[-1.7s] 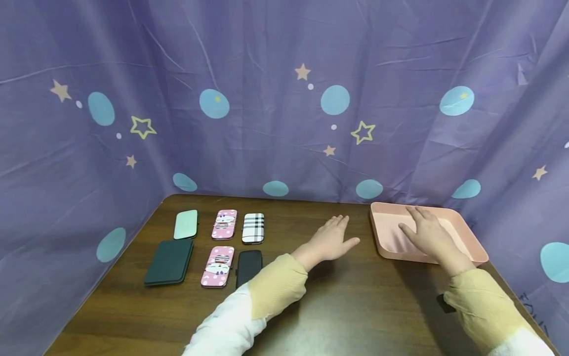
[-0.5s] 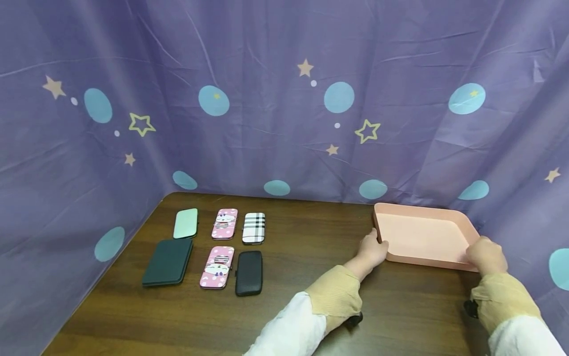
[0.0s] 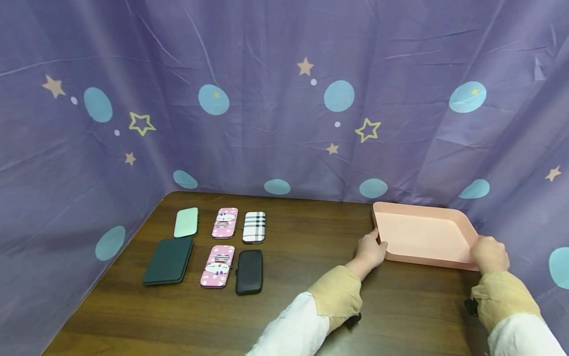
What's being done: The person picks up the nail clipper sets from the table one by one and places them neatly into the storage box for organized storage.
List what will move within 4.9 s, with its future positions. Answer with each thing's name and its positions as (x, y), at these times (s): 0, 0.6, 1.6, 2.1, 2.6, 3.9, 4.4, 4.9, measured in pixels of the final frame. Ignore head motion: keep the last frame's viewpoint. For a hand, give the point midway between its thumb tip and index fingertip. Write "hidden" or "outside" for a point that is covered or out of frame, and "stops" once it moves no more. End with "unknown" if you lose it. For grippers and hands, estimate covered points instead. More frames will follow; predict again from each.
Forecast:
pink plastic storage tray: (426, 236) (423, 238) (410, 244) (404, 248) (398, 253) (373, 259) (363, 260) (352, 262)
left hand: (375, 234) (375, 238) (358, 245) (350, 250) (344, 255) (315, 261) (304, 264) (293, 266)
right hand: (476, 246) (475, 246) (458, 245) unknown

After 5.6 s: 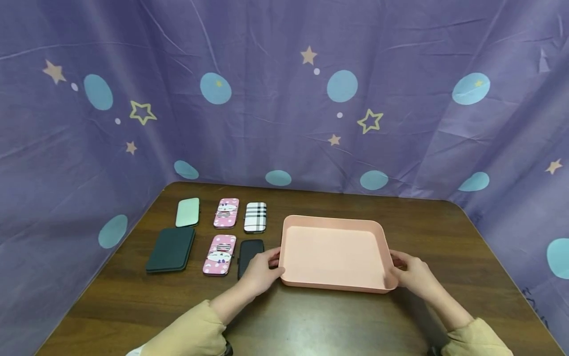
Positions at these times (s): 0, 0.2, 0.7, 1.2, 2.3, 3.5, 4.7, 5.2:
pink plastic storage tray: (336, 254) (331, 255) (327, 257) stops
left hand: (277, 258) (273, 259) (268, 259) (267, 259) (242, 249) (242, 256) (240, 249) (237, 240)
right hand: (382, 260) (379, 263) (373, 265) (372, 264) (357, 223) stops

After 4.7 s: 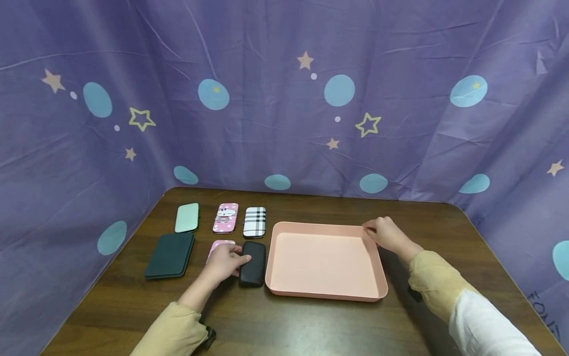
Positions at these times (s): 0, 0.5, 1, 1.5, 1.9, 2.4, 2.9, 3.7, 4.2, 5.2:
black nail clipper case: (252, 264) (250, 256) (258, 243) (278, 242) (296, 243) (320, 245) (339, 245) (355, 256) (360, 260) (362, 263)
left hand: (239, 255) (236, 246) (245, 235) (265, 234) (284, 234) (310, 236) (329, 239) (344, 251) (350, 255) (348, 261)

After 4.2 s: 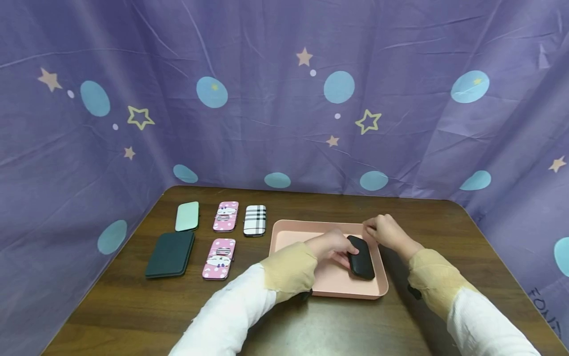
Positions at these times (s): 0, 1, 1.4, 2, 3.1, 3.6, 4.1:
left hand: (351, 253) (348, 258) (346, 256) (339, 255) (308, 260) (281, 258) (255, 246)

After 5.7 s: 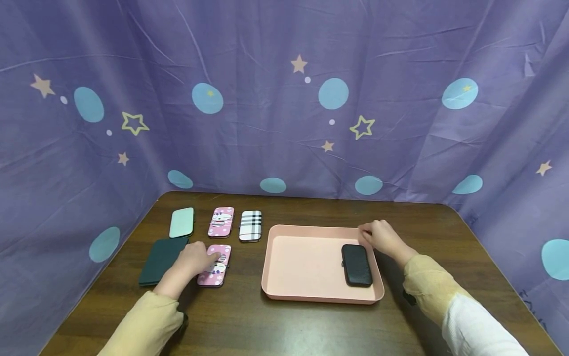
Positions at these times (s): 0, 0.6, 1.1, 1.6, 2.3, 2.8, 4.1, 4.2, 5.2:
pink cartoon nail clipper case: (215, 265) (215, 265) (215, 265) (216, 263) (218, 262) (221, 257) (240, 243) (243, 242) (276, 230)
left hand: (204, 256) (204, 258) (205, 258) (206, 256) (205, 253) (208, 249) (226, 233) (228, 233) (262, 219)

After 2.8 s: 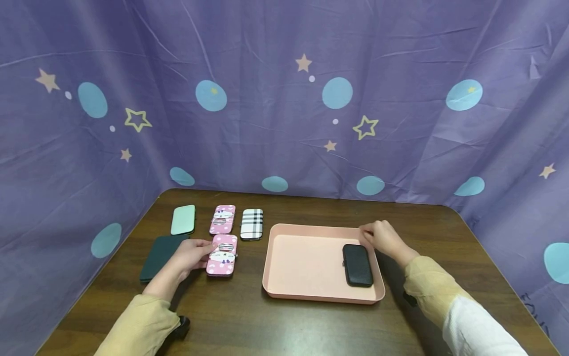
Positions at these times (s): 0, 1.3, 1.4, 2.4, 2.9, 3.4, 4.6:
pink cartoon nail clipper case: (222, 255) (242, 240) (245, 240) (278, 228) (296, 223) (311, 231) (331, 260)
left hand: (209, 247) (227, 231) (229, 231) (264, 218) (282, 212) (298, 220) (320, 253)

